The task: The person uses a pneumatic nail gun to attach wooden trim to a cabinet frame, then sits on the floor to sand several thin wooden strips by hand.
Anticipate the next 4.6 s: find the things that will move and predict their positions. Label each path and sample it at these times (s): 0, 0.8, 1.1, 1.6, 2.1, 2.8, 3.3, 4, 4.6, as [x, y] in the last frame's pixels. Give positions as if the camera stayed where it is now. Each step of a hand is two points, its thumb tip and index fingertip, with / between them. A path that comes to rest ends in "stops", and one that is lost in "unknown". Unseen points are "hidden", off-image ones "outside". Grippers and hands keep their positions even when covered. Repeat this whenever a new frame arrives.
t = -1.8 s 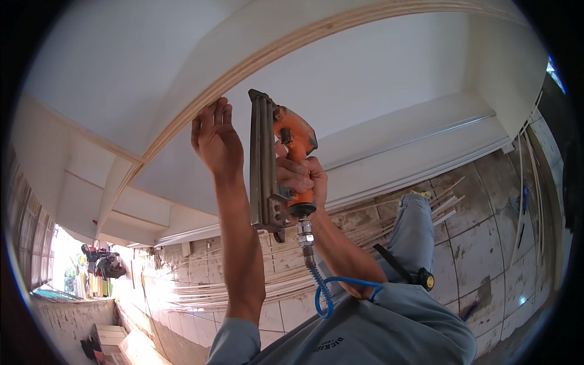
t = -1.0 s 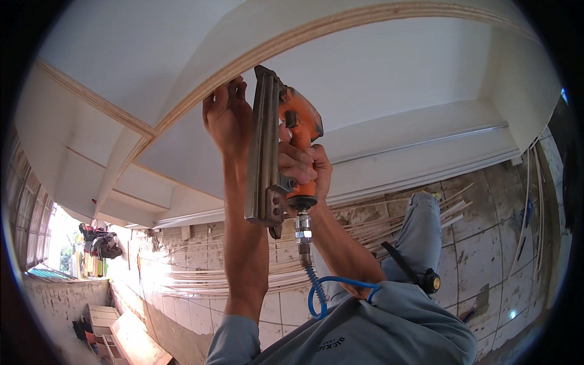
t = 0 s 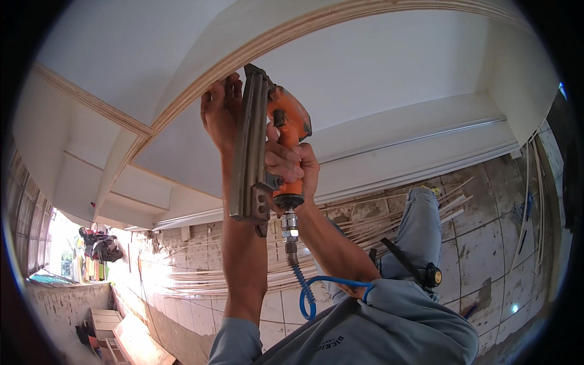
orange pneumatic nail gun: [273, 135] [271, 134] [271, 134] [283, 140] [342, 171] [398, 186] [379, 193] [356, 195] [271, 173]
left hand: [214, 80]/[217, 72] [208, 81]/[216, 72] [202, 83]/[217, 75] [207, 83]/[210, 73] [191, 85]/[197, 71] [142, 112]/[146, 106] [138, 123]/[139, 119] [170, 108]/[172, 100] [179, 106]/[181, 92]
right hand: [297, 148]/[271, 126] [293, 146]/[272, 125] [295, 147]/[272, 126] [305, 151]/[281, 132] [355, 178]/[336, 165] [406, 196]/[393, 185] [385, 199]/[373, 193] [366, 204]/[352, 193] [293, 182]/[268, 166]

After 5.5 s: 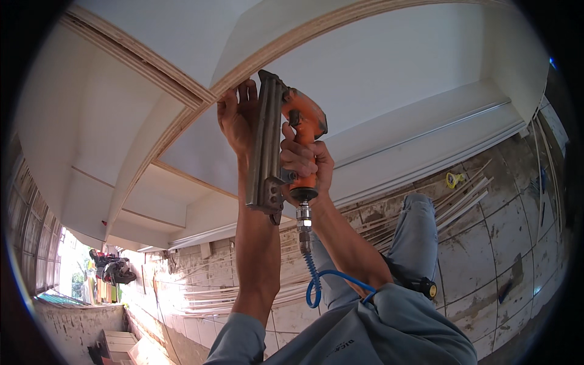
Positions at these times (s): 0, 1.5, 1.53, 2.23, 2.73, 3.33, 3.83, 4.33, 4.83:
orange pneumatic nail gun: [289, 135] [292, 132] [292, 132] [292, 141] [272, 149] [255, 152] stops
left hand: [216, 92]/[233, 74] [215, 91]/[232, 74] [215, 91]/[233, 74] [222, 90]/[224, 82] [196, 112]/[200, 101] [188, 119]/[196, 104] [188, 118]/[194, 103] [191, 114]/[195, 103] [191, 115]/[198, 103]
right hand: [311, 144]/[289, 126] [313, 141]/[290, 122] [313, 141]/[290, 122] [310, 154]/[289, 135] [297, 160]/[272, 141] [278, 163]/[253, 145] stops

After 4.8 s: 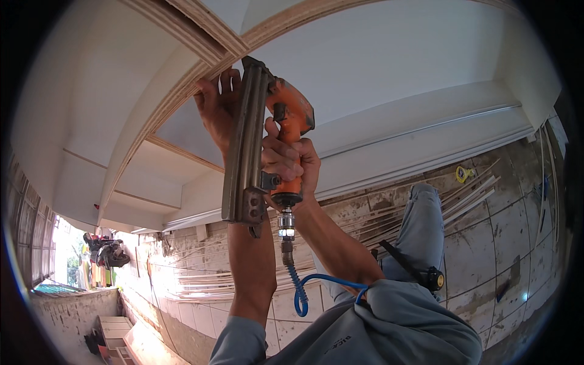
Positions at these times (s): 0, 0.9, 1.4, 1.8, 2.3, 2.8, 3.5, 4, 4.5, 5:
orange pneumatic nail gun: [271, 129] [286, 136] [340, 146] [340, 158] [353, 158] [359, 177] [361, 187] [352, 196] [363, 204] [361, 202]
left hand: [199, 80]/[208, 68] [194, 84]/[199, 70] [157, 131]/[158, 125] [154, 136]/[155, 128] [339, 207]/[323, 182] [324, 217]/[319, 213] [325, 236]/[327, 233] [331, 184]/[328, 184] [322, 243]/[327, 249] [324, 242]/[328, 244]
right hand: [297, 143]/[271, 120] [310, 149]/[286, 129] [361, 158]/[362, 163] [356, 166]/[340, 153] [358, 167]/[345, 158] [364, 183]/[355, 174] [368, 195]/[359, 186] [355, 204]/[347, 198] [366, 207]/[361, 203] [365, 208]/[359, 203]

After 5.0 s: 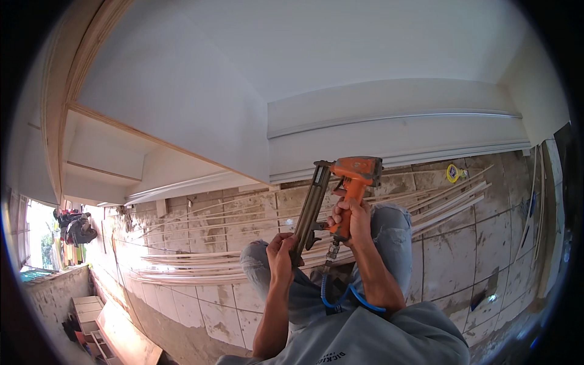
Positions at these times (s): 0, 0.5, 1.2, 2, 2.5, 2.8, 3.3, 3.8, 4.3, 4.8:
orange pneumatic nail gun: [339, 192] [335, 193] [333, 185] [279, 152] [168, 127] [166, 119] [165, 111] [164, 109] [164, 111] [152, 129]
left hand: [292, 236]/[296, 238] [275, 220]/[291, 221] [236, 226]/[254, 201] [126, 112]/[134, 97] [104, 65]/[113, 53] [105, 63]/[113, 53] [117, 52]/[114, 49] [120, 50]/[122, 45] [116, 53]/[118, 47] [95, 85]/[107, 66]
right hand: [344, 200]/[337, 193] [338, 205]/[330, 194] [334, 202]/[325, 186] [303, 163]/[277, 145] [209, 140]/[170, 112] [203, 133]/[166, 107] [205, 127]/[166, 99] [203, 125]/[164, 97] [201, 128]/[168, 101] [183, 139]/[154, 119]

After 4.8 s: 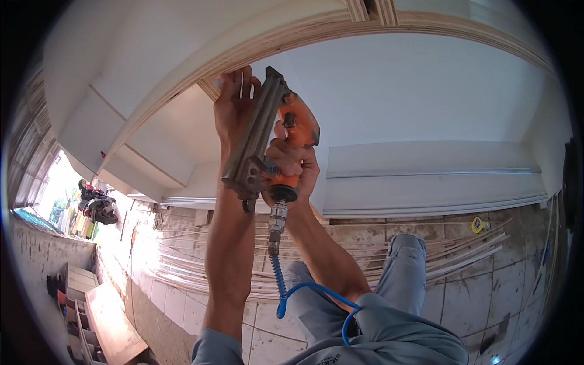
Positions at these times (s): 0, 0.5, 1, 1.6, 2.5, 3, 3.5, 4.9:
orange pneumatic nail gun: [276, 130] [263, 129] [263, 128] [260, 128] [243, 133] [238, 135] [238, 135] [301, 167]
left hand: [219, 76]/[233, 66] [226, 71]/[251, 69] [226, 69]/[250, 66] [224, 70]/[244, 61] [192, 123]/[216, 110] [193, 124]/[217, 110] [191, 126]/[216, 114] [221, 87]/[235, 84]
right hand: [299, 147]/[283, 124] [289, 143]/[269, 122] [288, 143]/[268, 121] [285, 143]/[267, 121] [264, 143]/[247, 127] [260, 145]/[244, 128] [259, 144]/[243, 128] [319, 174]/[300, 159]

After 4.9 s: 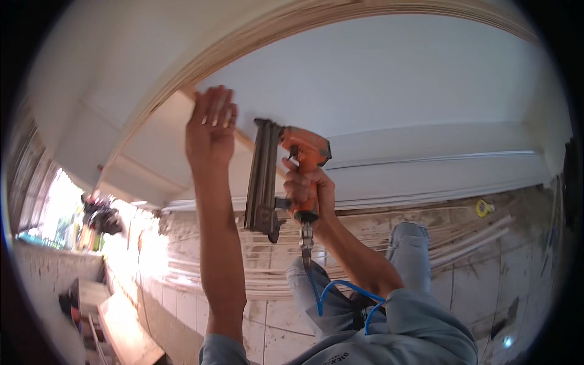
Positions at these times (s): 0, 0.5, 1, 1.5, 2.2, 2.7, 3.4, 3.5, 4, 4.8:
orange pneumatic nail gun: [287, 168] [518, 213] [530, 292] [449, 358] [534, 291] [543, 255] [539, 255] [538, 254] [536, 246] [544, 222]
left hand: [196, 98]/[210, 91] [178, 89]/[181, 82] [225, 53]/[229, 44] [233, 48]/[232, 44] [223, 52]/[227, 45] [233, 40]/[239, 35] [223, 40]/[228, 33] [227, 39]/[232, 31] [377, 104]/[379, 95] [450, 120]/[448, 119]
right hand: [307, 173]/[286, 160] [459, 207]/[448, 193] [499, 314]/[505, 310] [428, 363]/[435, 363] [488, 297]/[492, 298] [492, 280]/[502, 273] [490, 280]/[497, 278] [492, 280]/[498, 279] [501, 273]/[501, 272] [473, 224]/[470, 221]

